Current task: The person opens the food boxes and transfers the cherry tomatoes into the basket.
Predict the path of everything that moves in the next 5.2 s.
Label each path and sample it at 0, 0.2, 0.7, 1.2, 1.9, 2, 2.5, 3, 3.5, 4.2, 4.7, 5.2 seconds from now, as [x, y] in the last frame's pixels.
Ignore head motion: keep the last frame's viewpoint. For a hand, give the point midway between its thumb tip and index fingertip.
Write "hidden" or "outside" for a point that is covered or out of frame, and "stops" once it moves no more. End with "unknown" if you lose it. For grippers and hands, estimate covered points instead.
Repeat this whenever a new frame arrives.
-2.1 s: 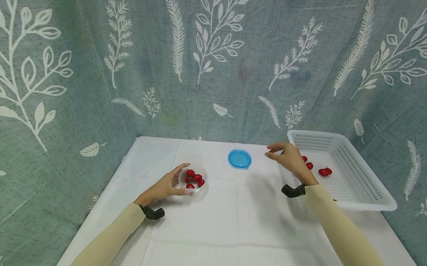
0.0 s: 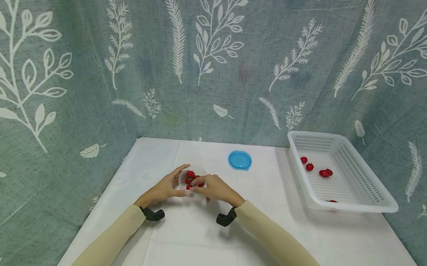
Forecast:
red cherry tomato: [189, 188] [189, 188] [188, 187] [188, 184] [194, 182] [198, 179] [209, 165] [224, 153] [246, 148] [273, 142] [290, 143] [310, 146]
right hand: [184, 188] [180, 188] [180, 188] [179, 186] [185, 182] [187, 180] [200, 167] [215, 155] [236, 148] [263, 143] [281, 143] [300, 146]

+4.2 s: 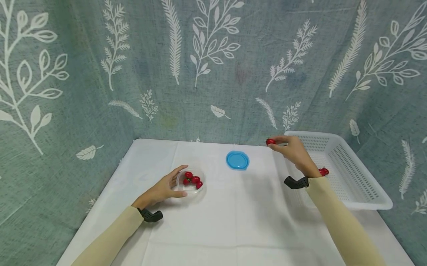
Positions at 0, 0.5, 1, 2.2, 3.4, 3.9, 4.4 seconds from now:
red cherry tomato: [270, 142] [287, 143] [307, 145] [320, 166] [312, 167] stops
right hand: [260, 143] [278, 142] [297, 145] [314, 169] [287, 152] [261, 152] [237, 157]

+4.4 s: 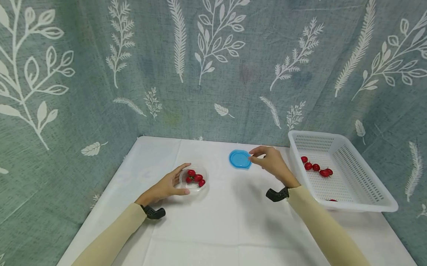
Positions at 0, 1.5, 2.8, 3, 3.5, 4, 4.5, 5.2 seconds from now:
red cherry tomato: [198, 177] [198, 177] [197, 176] [197, 176] [196, 180] [196, 179] [197, 178] [204, 168]
right hand: [240, 157] [185, 176] [186, 175] [187, 177] [189, 184] [189, 182] [188, 181] [195, 170]

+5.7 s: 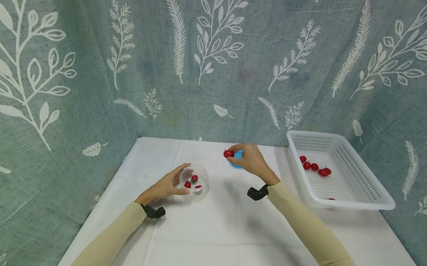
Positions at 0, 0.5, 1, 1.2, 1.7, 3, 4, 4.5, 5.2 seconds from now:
red cherry tomato: [229, 154] [257, 146] [282, 143] [293, 145] [314, 149] [338, 169] [337, 176] stops
right hand: [220, 156] [248, 148] [272, 145] [282, 145] [303, 148] [331, 173] [314, 160] [290, 153] [254, 153]

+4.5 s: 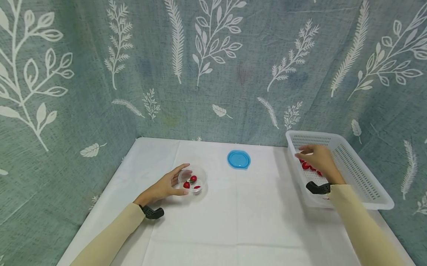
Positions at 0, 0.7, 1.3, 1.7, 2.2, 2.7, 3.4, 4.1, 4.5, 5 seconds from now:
red cherry tomato: [197, 188] [197, 188] [197, 188] [197, 188] [197, 188] [197, 188] [195, 187] [193, 185] [196, 184] [202, 179]
right hand: [288, 153] [253, 153] [220, 165] [203, 174] [190, 183] [186, 182] [186, 187] [185, 187] [188, 186] [193, 180]

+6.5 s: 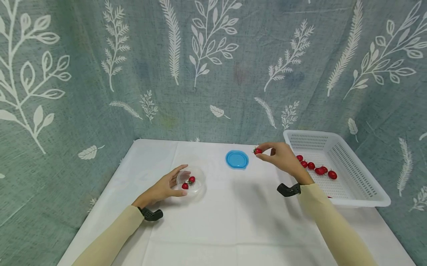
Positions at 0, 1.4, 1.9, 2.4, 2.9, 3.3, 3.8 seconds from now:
red cherry tomato: [258, 151] [306, 154] [316, 159] [321, 168] [314, 175] stops
right hand: [248, 154] [296, 154] [306, 160] [312, 168] [312, 171] [307, 164] [286, 155]

